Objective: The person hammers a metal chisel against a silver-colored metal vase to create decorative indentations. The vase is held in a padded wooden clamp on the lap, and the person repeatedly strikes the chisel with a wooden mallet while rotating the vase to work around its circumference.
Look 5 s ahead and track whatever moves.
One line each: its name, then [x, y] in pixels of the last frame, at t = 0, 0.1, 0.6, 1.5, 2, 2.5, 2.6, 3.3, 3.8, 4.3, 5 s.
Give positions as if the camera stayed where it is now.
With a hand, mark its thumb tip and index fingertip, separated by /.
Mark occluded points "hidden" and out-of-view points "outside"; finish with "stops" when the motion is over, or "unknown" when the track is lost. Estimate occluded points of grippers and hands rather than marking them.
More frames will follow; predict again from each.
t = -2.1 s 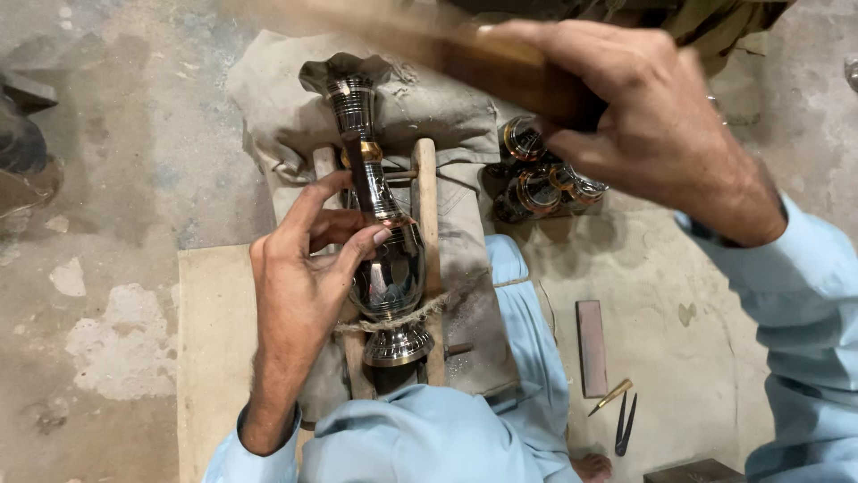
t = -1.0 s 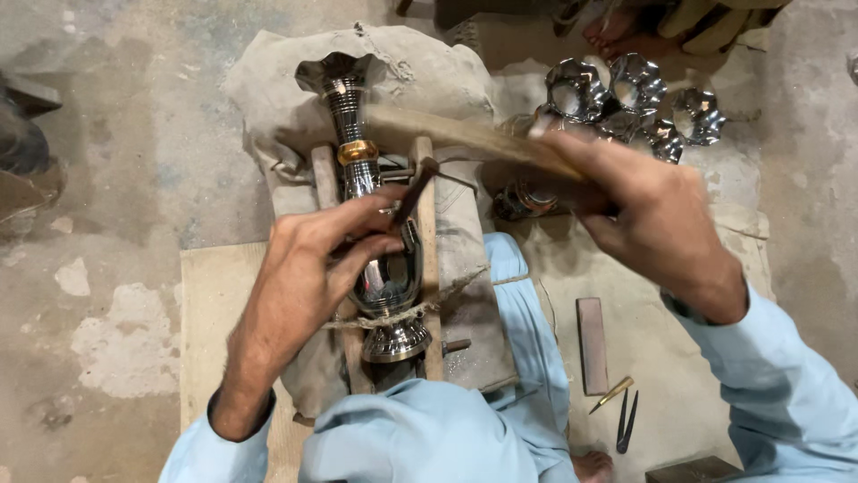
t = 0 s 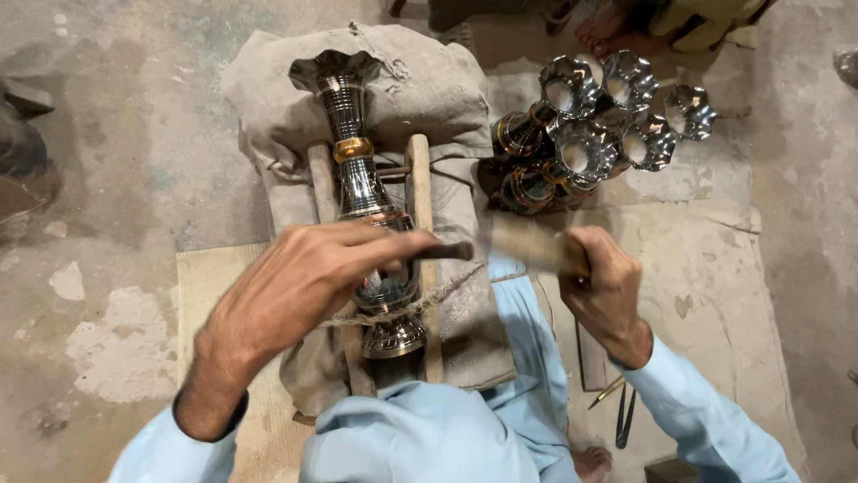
long flat wooden mallet: [539, 247] [536, 213] [478, 189] [573, 216] [517, 191] [527, 144] [529, 140] [543, 154] [559, 148] [515, 184] [478, 227]
dark metal chisel: [436, 251] [378, 215] [313, 244] [300, 210] [380, 164] [409, 174] [412, 174] [421, 184] [422, 191] [387, 177] [425, 211]
silver vase with fluted rim and gold band: [369, 215] [369, 215] [389, 189] [412, 225] stops
left hand: [369, 256]/[421, 236] [354, 235]/[370, 207] [321, 282]/[311, 228] [327, 248]/[296, 192] [381, 204]/[374, 139] [394, 218]/[406, 150] [397, 219]/[409, 150] [397, 227]/[416, 165] [399, 232]/[416, 173] [382, 220]/[387, 161] [399, 251]/[422, 193]
right hand: [570, 252]/[568, 228] [552, 269]/[548, 228] [475, 240]/[445, 186] [504, 283]/[514, 235] [509, 260]/[514, 222] [546, 218]/[563, 146] [558, 214]/[574, 135] [581, 213]/[589, 119] [585, 219]/[594, 130] [568, 239]/[555, 171] [526, 269]/[510, 216]

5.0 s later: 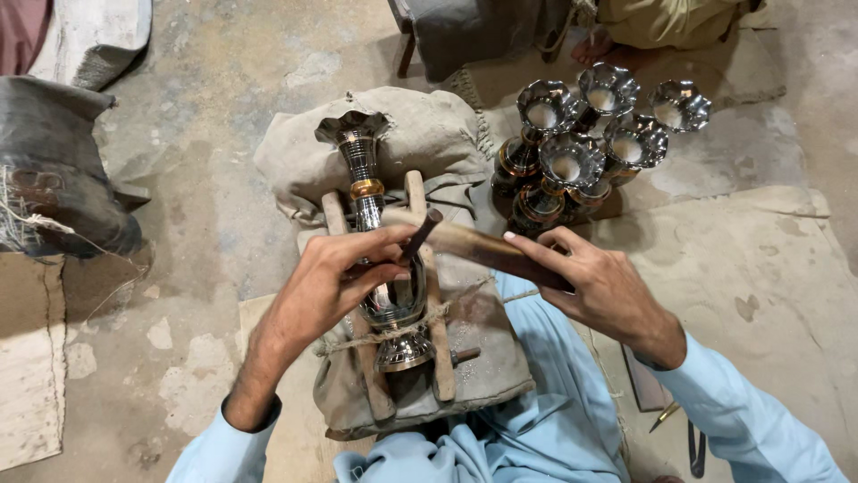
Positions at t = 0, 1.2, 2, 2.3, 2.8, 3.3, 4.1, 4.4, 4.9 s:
long flat wooden mallet: [485, 250] [403, 135] [404, 158] [465, 205] [570, 240] [587, 208] [572, 228] [581, 200] [565, 178]
dark metal chisel: [418, 239] [362, 241] [371, 240] [411, 245] [425, 231] [449, 248] [442, 247] [444, 244] [432, 233]
left hand: [401, 276]/[413, 224] [384, 268]/[354, 232] [385, 268]/[362, 225] [394, 277]/[399, 229] [409, 268]/[424, 212] [415, 275]/[448, 233] [409, 276]/[439, 235] [409, 275]/[438, 232] [407, 271]/[425, 216]
right hand: [539, 284]/[511, 235] [504, 194]/[454, 128] [503, 197]/[462, 143] [525, 231]/[510, 170] [481, 321]/[483, 294] [546, 284]/[561, 259] [545, 282]/[557, 254] [558, 271]/[566, 238] [556, 253]/[559, 216]

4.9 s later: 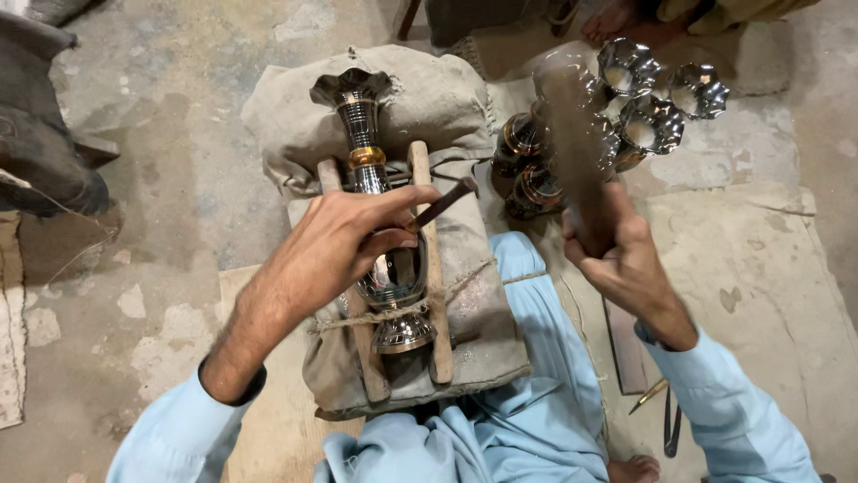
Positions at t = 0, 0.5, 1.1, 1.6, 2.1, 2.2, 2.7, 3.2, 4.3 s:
long flat wooden mallet: [581, 154] [531, 111] [460, 125] [408, 136] [392, 131] [351, 101] [391, 118] [415, 116] [415, 87]
dark metal chisel: [441, 205] [399, 189] [369, 210] [341, 219] [349, 216] [352, 217] [326, 222] [346, 210] [374, 205]
left hand: [413, 245]/[435, 187] [395, 236]/[388, 183] [386, 238]/[356, 193] [378, 243]/[330, 210] [380, 243]/[339, 206] [380, 245]/[342, 206] [372, 235]/[323, 217] [379, 232]/[332, 201] [391, 239]/[362, 192]
right hand: [564, 233]/[570, 194] [569, 172]/[539, 115] [535, 124]/[459, 55] [481, 106]/[380, 69] [474, 111]/[390, 67] [500, 125]/[412, 82] [459, 94]/[389, 54] [445, 76]/[377, 62] [523, 138]/[477, 74]

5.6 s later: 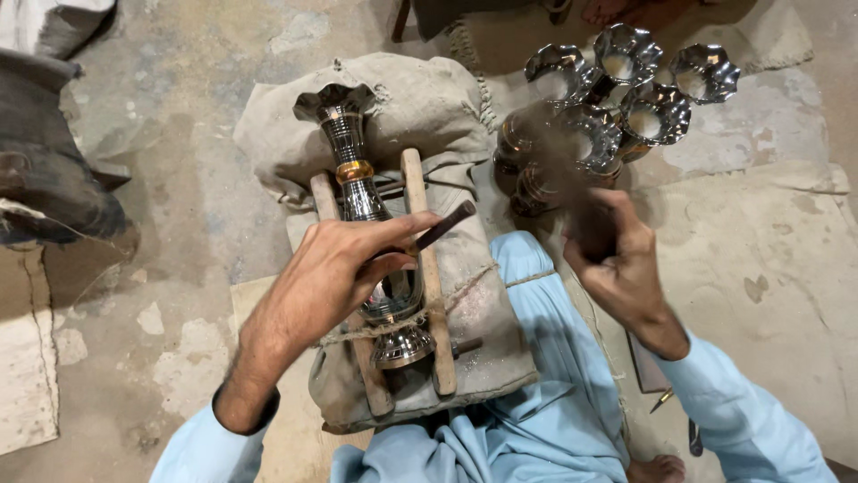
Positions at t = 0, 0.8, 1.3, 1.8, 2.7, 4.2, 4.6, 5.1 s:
long flat wooden mallet: [570, 181] [571, 205] [502, 157] [540, 190] [414, 139] [470, 166] [395, 160] [400, 162]
dark metal chisel: [441, 228] [385, 226] [401, 224] [410, 234] [359, 230] [338, 241] stops
left hand: [411, 264]/[437, 210] [383, 260]/[382, 204] [385, 267]/[393, 208] [388, 270]/[403, 217] [373, 264]/[349, 217] [370, 261]/[322, 229] stops
right hand: [567, 242]/[573, 204] [548, 277]/[558, 246] [527, 270]/[530, 218] [570, 225]/[562, 162] [528, 183]/[473, 95] [516, 142]/[449, 120] [459, 135]/[376, 92] [476, 139]/[375, 105]

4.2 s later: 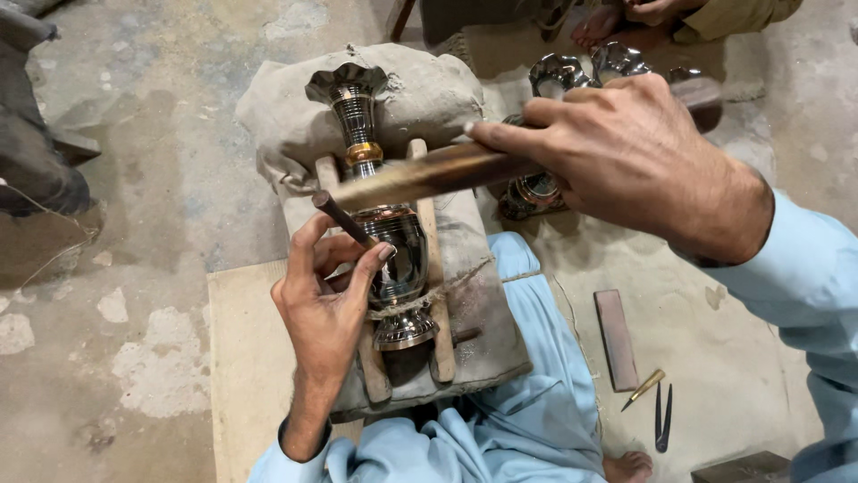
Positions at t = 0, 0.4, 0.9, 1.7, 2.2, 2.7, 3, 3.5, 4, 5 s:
long flat wooden mallet: [489, 162] [435, 146] [437, 149] [487, 88] [500, 180] [533, 239] [584, 284] [555, 256] [530, 266] [599, 352]
dark metal chisel: [350, 225] [352, 235] [352, 229] [390, 218] [418, 219] [458, 246] [470, 267] [470, 253] [474, 278] [483, 303]
left hand: [380, 249]/[335, 212] [378, 250]/[338, 218] [382, 252]/[337, 219] [399, 255]/[379, 203] [405, 253]/[408, 200] [416, 275]/[453, 231] [420, 279]/[472, 248] [424, 267]/[474, 245] [422, 281]/[475, 257] [416, 264]/[485, 275]
right hand: [535, 144]/[476, 117] [496, 129]/[430, 77] [509, 135]/[424, 90] [574, 176]/[553, 89] [570, 201]/[563, 155] [566, 272]/[580, 237] [562, 282]/[583, 263] [554, 304]/[568, 270] [544, 320]/[560, 277] [574, 311]/[597, 308]

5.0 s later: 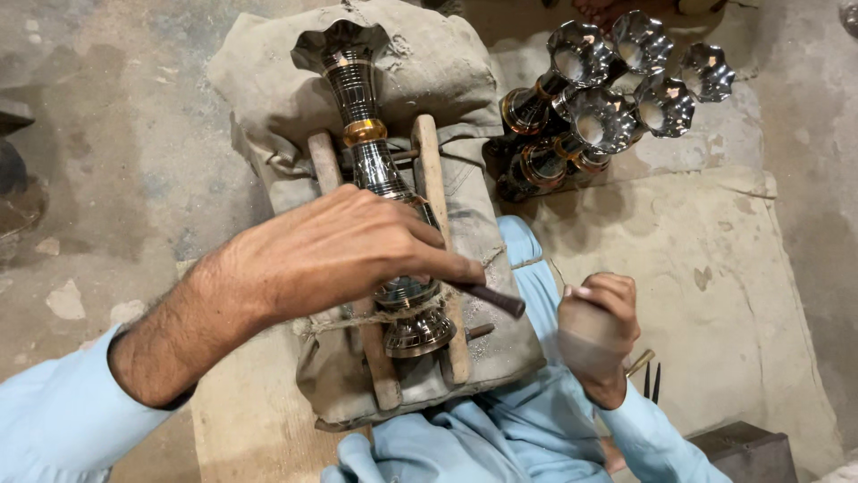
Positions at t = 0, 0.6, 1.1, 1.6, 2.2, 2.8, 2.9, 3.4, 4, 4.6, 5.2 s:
long flat wooden mallet: [590, 335] [621, 237] [572, 196] [549, 133] [509, 19] [402, 105] [322, 57] [476, 74] [568, 182] [704, 254] [552, 222]
dark metal chisel: [483, 294] [461, 223] [447, 221] [403, 186] [361, 194] [329, 210] [323, 209] [405, 192] [440, 216] [465, 252] [472, 223]
left hand: [407, 251]/[485, 263] [403, 252]/[453, 212] [407, 252]/[446, 200] [390, 235]/[393, 171] [378, 235]/[349, 184] [371, 241]/[321, 204] [370, 242]/[320, 201] [398, 233]/[395, 175] [408, 252]/[431, 200] [387, 261]/[453, 232] [427, 257]/[472, 210]
right hand: [564, 293]/[591, 292] [588, 261]/[621, 235] [651, 229]/[670, 170] [656, 161]/[640, 82] [593, 91]/[500, 18] [512, 90]/[399, 26] [508, 94]/[376, 34] [601, 139]/[557, 54] [607, 205]/[617, 164] [608, 240]/[625, 218] [557, 292]/[577, 236]

